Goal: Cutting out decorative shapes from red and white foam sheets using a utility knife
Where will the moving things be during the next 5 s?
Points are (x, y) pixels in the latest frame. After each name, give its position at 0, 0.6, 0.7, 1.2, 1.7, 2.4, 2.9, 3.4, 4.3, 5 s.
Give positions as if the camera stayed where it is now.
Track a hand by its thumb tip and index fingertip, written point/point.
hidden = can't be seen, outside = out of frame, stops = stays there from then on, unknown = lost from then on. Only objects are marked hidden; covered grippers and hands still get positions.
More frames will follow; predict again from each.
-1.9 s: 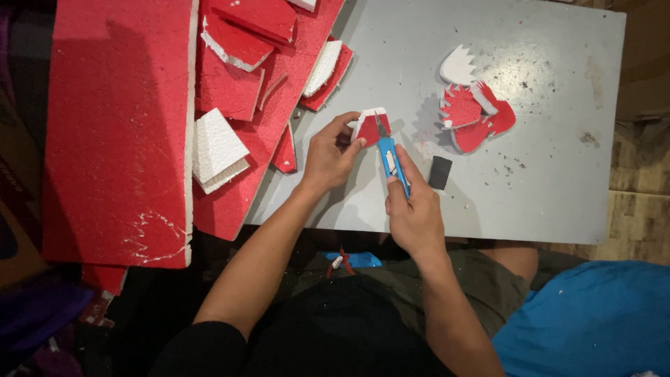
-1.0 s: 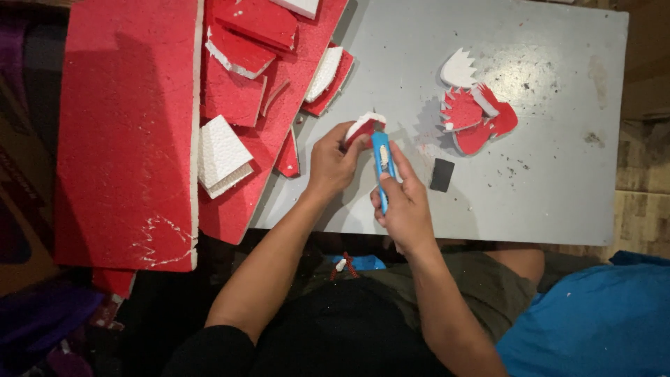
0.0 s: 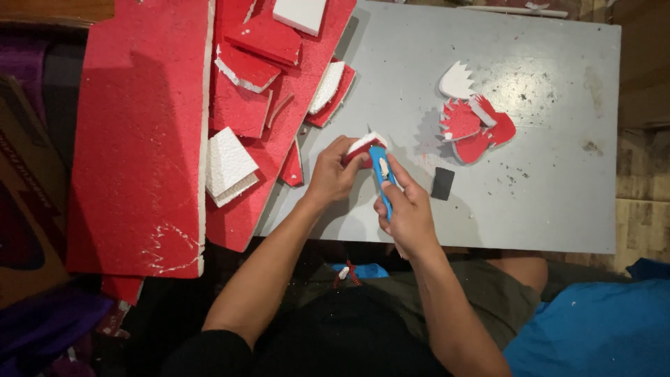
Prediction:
blue utility knife: (383, 171) (383, 164) (381, 164) (383, 175) (375, 177) (408, 146) (392, 156) (405, 153) (416, 151) (374, 171)
small red and white foam piece: (364, 148) (367, 143) (367, 144) (366, 147) (362, 143) (372, 155) (364, 176) (372, 173) (369, 144) (368, 134)
left hand: (366, 153)/(367, 145) (367, 154)/(363, 142) (364, 153)/(362, 142) (364, 154)/(363, 144) (361, 151)/(359, 141) (369, 158)/(366, 124) (353, 161)/(356, 159) (330, 150)/(330, 145) (355, 148)/(353, 143) (353, 140)/(352, 138)
right hand: (386, 186)/(388, 156) (383, 180)/(388, 150) (383, 182)/(386, 152) (387, 195)/(388, 164) (380, 196)/(381, 166) (384, 159)/(396, 156) (374, 180)/(390, 165) (384, 175)/(396, 164) (409, 172)/(406, 164) (379, 189)/(381, 163)

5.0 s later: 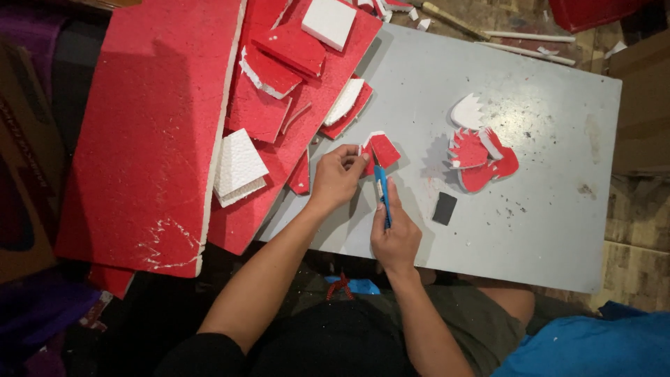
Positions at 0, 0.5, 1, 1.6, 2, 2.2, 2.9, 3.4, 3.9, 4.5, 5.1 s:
blue utility knife: (382, 188) (384, 193) (385, 187) (388, 182) (390, 185) (389, 182) (417, 200) (385, 188) (389, 189) (395, 180) (392, 188)
left hand: (364, 156)/(362, 153) (367, 162)/(367, 154) (369, 164)/(368, 156) (373, 166)/(369, 159) (374, 168)/(371, 159) (374, 167)/(369, 159) (363, 160)/(361, 148) (363, 164)/(360, 146) (365, 165)/(363, 142) (378, 172)/(367, 148) (371, 168)/(369, 157)
right hand: (385, 207)/(390, 182) (386, 216)/(392, 187) (387, 218)/(390, 184) (392, 210)/(391, 176) (397, 212)/(395, 180) (395, 208)/(394, 176) (421, 234)/(424, 188) (386, 215)/(393, 175) (390, 218)/(396, 176) (402, 205)/(402, 171) (398, 212)/(399, 177)

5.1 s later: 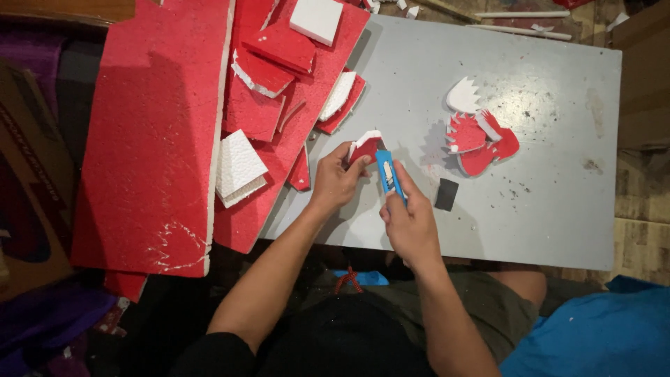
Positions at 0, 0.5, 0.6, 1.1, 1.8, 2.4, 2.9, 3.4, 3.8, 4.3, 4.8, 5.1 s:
blue utility knife: (388, 175) (387, 175) (385, 173) (382, 176) (380, 178) (377, 176) (376, 179) (378, 182) (427, 183) (382, 126) (415, 117) (420, 173)
small red and white foam piece: (365, 149) (366, 151) (366, 150) (366, 151) (367, 152) (366, 150) (367, 152) (368, 153) (365, 148) (370, 163) (370, 164) (367, 154)
red and white foam sliver: hidden hidden hidden hidden hidden hidden hidden hidden hidden hidden (389, 145) (404, 202)
right hand: (395, 198)/(395, 164) (394, 199)/(392, 164) (394, 197)/(391, 163) (391, 201)/(388, 165) (391, 202)/(387, 167) (388, 201)/(382, 164) (388, 201)/(382, 165) (387, 204)/(381, 170) (419, 208)/(422, 193) (373, 152)/(386, 136) (397, 143)/(409, 132) (410, 199)/(421, 189)

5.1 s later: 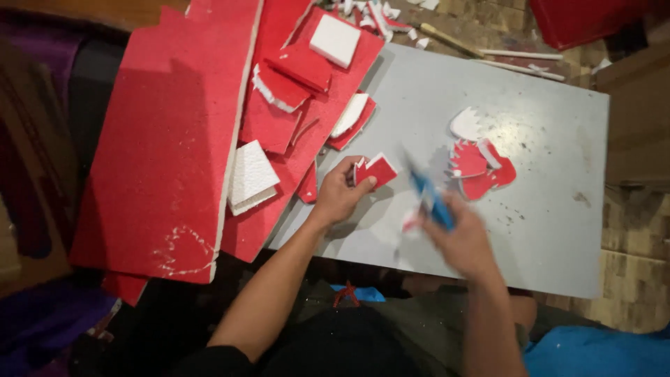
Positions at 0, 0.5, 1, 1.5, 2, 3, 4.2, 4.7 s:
blue utility knife: (427, 194) (412, 235) (384, 204) (383, 202) (384, 203) (387, 195) (409, 221) (399, 204)
left hand: (374, 181)/(368, 161) (370, 166)/(369, 160) (370, 165)/(368, 159) (370, 166)/(367, 164) (371, 169)/(368, 164) (375, 180)/(373, 167) (371, 174)/(367, 168) (368, 175)/(366, 158)
right hand: (417, 219)/(428, 209) (411, 256)/(408, 242) (383, 224)/(390, 197) (382, 224)/(389, 197) (386, 226)/(391, 201) (391, 225)/(393, 191) (417, 249)/(416, 211) (404, 230)/(408, 194)

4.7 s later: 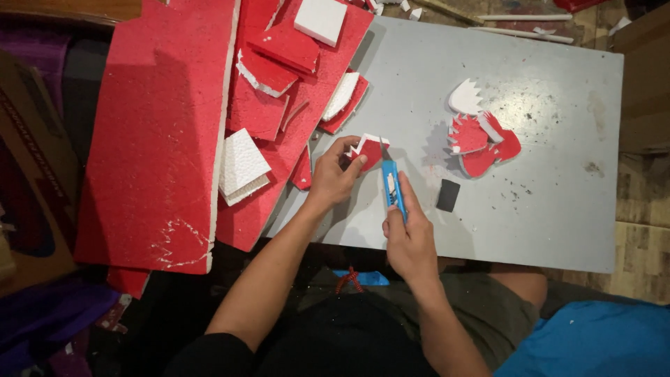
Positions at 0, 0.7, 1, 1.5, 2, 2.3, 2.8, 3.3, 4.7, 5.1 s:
blue utility knife: (393, 184) (389, 180) (391, 172) (389, 178) (389, 182) (387, 177) (383, 177) (382, 178) (374, 109) (406, 244)
small red and white foam piece: (367, 151) (372, 154) (370, 149) (367, 151) (368, 152) (369, 153) (367, 151) (369, 153) (338, 150) (352, 144)
tiny white foam offcut: hidden hidden hidden hidden hidden hidden hidden hidden (358, 129) (371, 267)
left hand: (363, 158)/(360, 141) (366, 162)/(365, 143) (371, 163)/(364, 146) (367, 162)/(366, 153) (366, 164)/(365, 155) (367, 164)/(366, 155) (365, 163)/(364, 155) (365, 165)/(365, 157) (338, 148)/(332, 143) (355, 150)/(349, 135)
right hand: (398, 210)/(401, 174) (397, 205)/(397, 171) (397, 198)/(398, 164) (396, 202)/(394, 170) (397, 204)/(394, 171) (394, 199)/(390, 167) (392, 199)/(387, 164) (391, 200)/(385, 166) (349, 135)/(366, 126) (383, 262)/(388, 253)

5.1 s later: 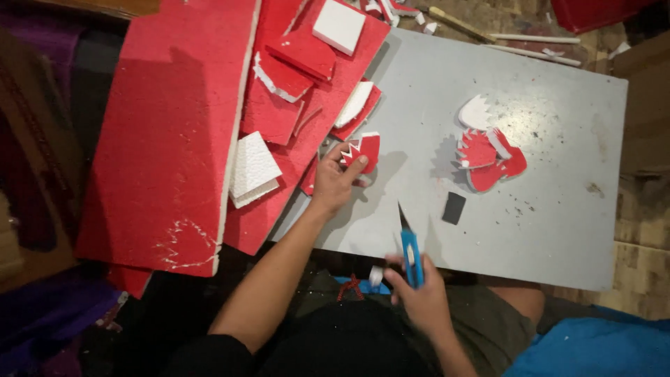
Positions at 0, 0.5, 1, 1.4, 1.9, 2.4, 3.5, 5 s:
blue utility knife: (411, 254) (396, 194) (392, 195) (393, 197) (395, 197) (394, 184) (410, 196) (405, 194)
small red and white foam piece: (361, 152) (368, 161) (370, 160) (374, 159) (379, 162) (381, 163) (373, 162) (381, 170)
left hand: (365, 158)/(359, 142) (371, 153)/(368, 149) (374, 153)/(370, 152) (378, 159)/(372, 152) (379, 169)/(375, 156) (381, 169)/(378, 159) (374, 165)/(371, 151) (382, 178)/(383, 164)
right hand: (388, 271)/(393, 262) (397, 210)/(404, 188) (391, 209)/(396, 189) (395, 215)/(399, 192) (400, 225)/(401, 196) (400, 214)/(399, 179) (416, 223)/(419, 185) (414, 218)/(409, 185)

